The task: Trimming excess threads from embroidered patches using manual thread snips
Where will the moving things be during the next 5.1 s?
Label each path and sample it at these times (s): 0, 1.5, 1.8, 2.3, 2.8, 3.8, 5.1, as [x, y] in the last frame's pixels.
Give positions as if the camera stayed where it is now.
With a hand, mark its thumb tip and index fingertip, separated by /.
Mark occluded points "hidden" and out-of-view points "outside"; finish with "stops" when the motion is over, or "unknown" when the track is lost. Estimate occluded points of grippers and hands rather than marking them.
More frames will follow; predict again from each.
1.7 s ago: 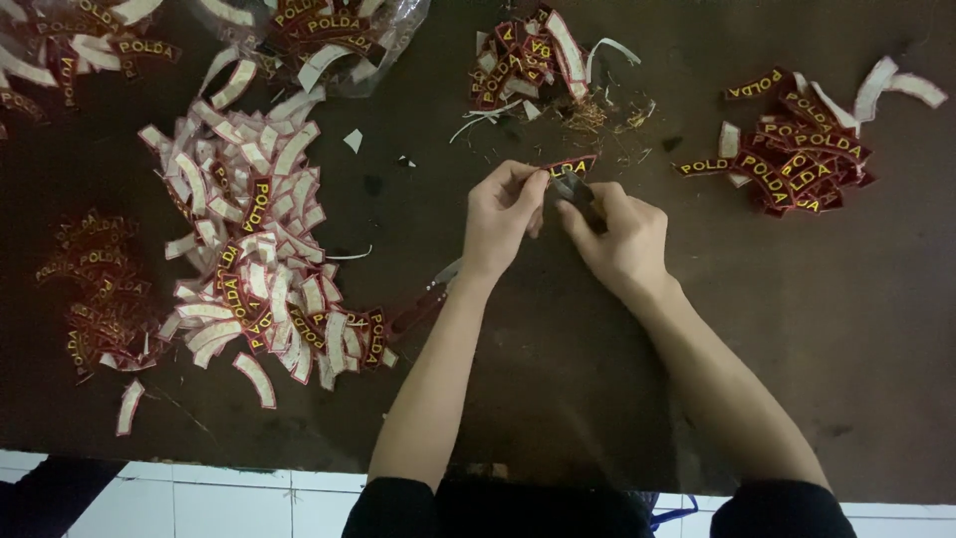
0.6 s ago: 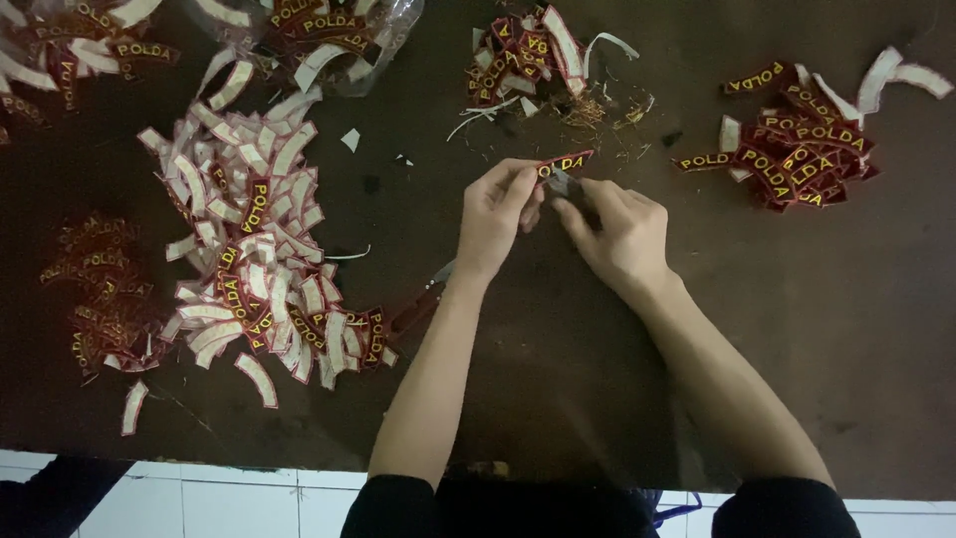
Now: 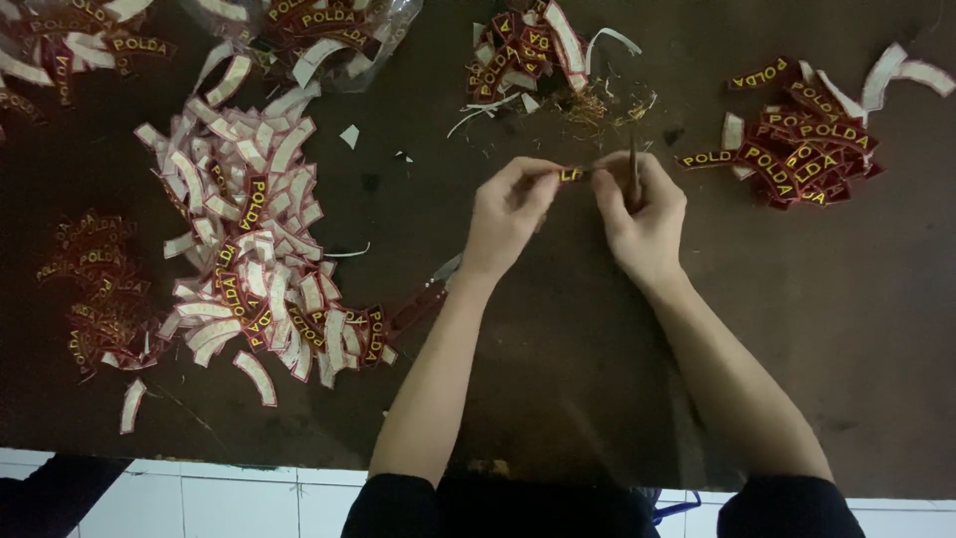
dark metal thread snips: [633, 173] [593, 197] [647, 180] [587, 187] [588, 182] [596, 185] [634, 178]
red POLDA patch with yellow lettering: [569, 175] [560, 183] [556, 168] [543, 161] [548, 165] [546, 185] [548, 180]
left hand: [557, 178]/[564, 174] [567, 186]/[575, 188] [553, 176]/[567, 176] [537, 170]/[556, 157] [543, 172]/[560, 160] [548, 177]/[562, 181] [550, 178]/[559, 177]
right hand: [601, 176]/[604, 167] [576, 190]/[592, 182] [621, 170]/[609, 170] [567, 193]/[591, 189] [570, 194]/[596, 177] [591, 180]/[585, 172] [629, 178]/[626, 170]

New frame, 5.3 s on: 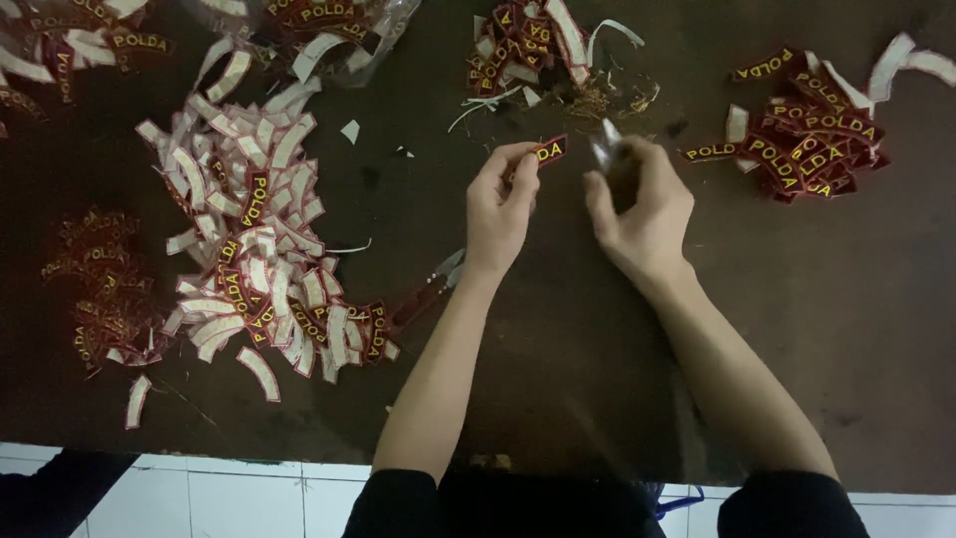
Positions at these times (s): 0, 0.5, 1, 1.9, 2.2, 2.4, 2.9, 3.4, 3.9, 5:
dark metal thread snips: [614, 157] [585, 181] [582, 182] [577, 191] [578, 189] [598, 173] [651, 163] [604, 204] [582, 184] [634, 177]
red POLDA patch with yellow lettering: [536, 157] [541, 157] [541, 161] [543, 162] [543, 163] [545, 170] [581, 162] [572, 149] [571, 151] [545, 122]
right hand: [591, 176]/[618, 149] [568, 193]/[592, 182] [567, 195]/[592, 183] [564, 198]/[580, 186] [566, 197]/[581, 189] [584, 186]/[590, 175] [611, 165]/[609, 166] [595, 201]/[596, 190] [565, 193]/[593, 183] [597, 176]/[601, 172]

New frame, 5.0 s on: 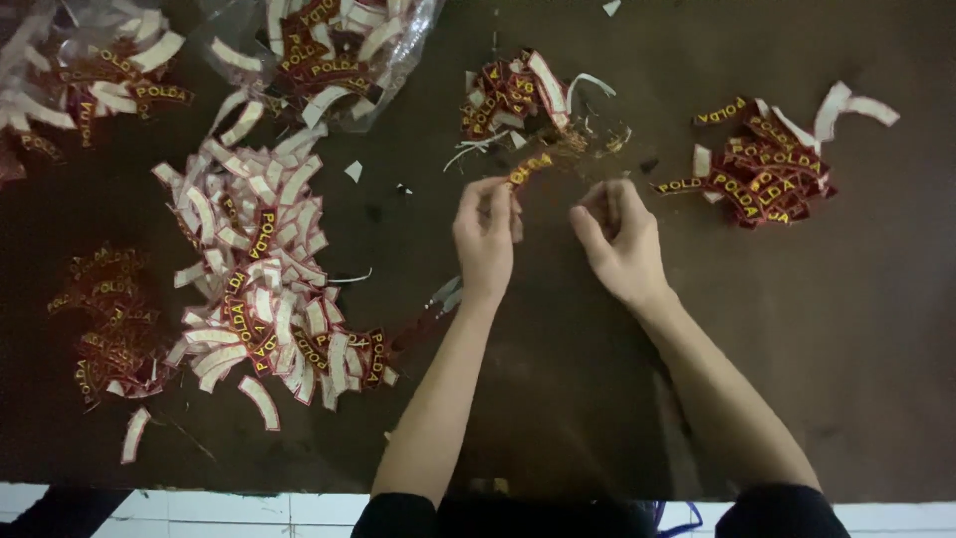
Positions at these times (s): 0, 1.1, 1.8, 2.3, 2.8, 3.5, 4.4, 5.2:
dark metal thread snips: [611, 212] [624, 205] [604, 213] [583, 208] [707, 197] [576, 229] [601, 237] [629, 238]
red POLDA patch with yellow lettering: [530, 166] [564, 199] [556, 197] [547, 198] [649, 177] hidden hidden hidden
red POLDA patch with yellow lettering: hidden hidden hidden hidden hidden hidden [511, 228] [545, 207]
left hand: [506, 193]/[517, 196] [536, 206]/[543, 207] [537, 205]/[543, 201] [531, 207]/[546, 195] [537, 204]/[549, 209] [326, 269]/[317, 253] [497, 230]/[499, 227] [528, 210]/[531, 207]
right hand: [579, 212]/[582, 208] [586, 201]/[584, 195] [580, 205]/[591, 188] [568, 212]/[592, 196] [689, 194]/[691, 186] [582, 246]/[592, 229] [579, 226]/[561, 223] unknown

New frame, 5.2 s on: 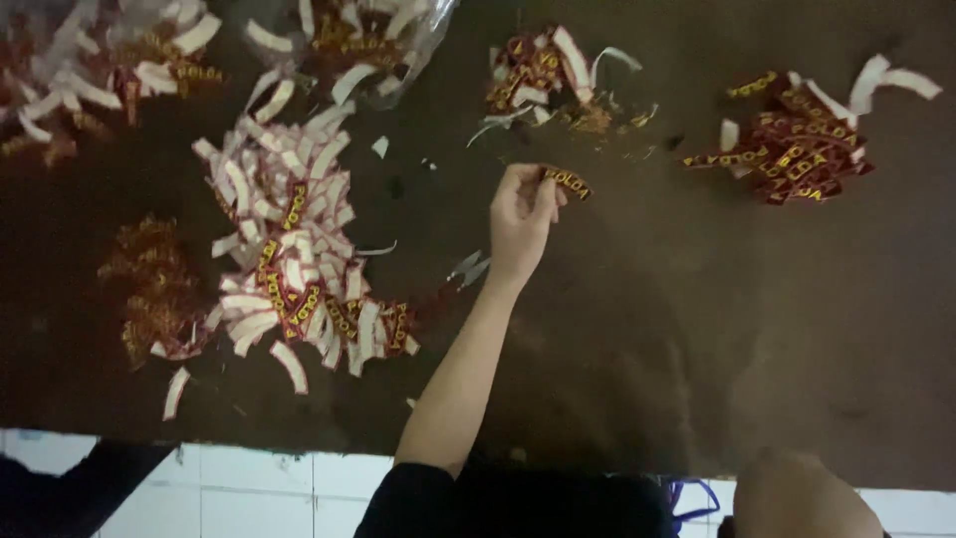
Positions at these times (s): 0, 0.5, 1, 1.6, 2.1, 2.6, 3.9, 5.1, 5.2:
dark metal thread snips: [651, 207] [675, 206] [626, 191] [627, 193] [595, 188] [596, 192] [588, 197] [634, 189] [630, 190]
left hand: [548, 182]/[551, 179] [553, 185]/[555, 181] [562, 181]/[564, 184] [564, 181]/[575, 179] [540, 168]/[558, 152] [554, 172]/[564, 157] [549, 174]/[562, 171] [585, 191]/[589, 172] [582, 192]/[588, 175]

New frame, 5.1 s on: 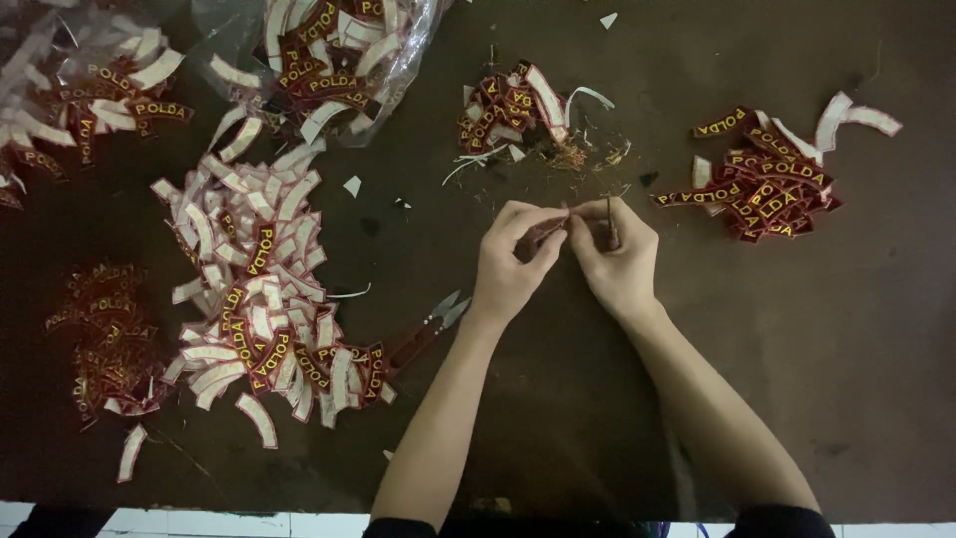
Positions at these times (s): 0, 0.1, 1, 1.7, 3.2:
dark metal thread snips: [611, 226] [608, 226] [597, 236] [577, 216] [595, 240]
red POLDA patch with yellow lettering: [547, 229] [545, 229] [540, 213] [539, 205] [544, 227]
left hand: [562, 229]/[566, 210] [559, 230]/[564, 213] [536, 218]/[546, 211] [534, 213]/[546, 207] [546, 223]/[557, 216]
right hand: [576, 219]/[573, 212] [574, 225]/[573, 219] [578, 230]/[590, 214] [557, 230]/[581, 203] [573, 220]/[572, 216]

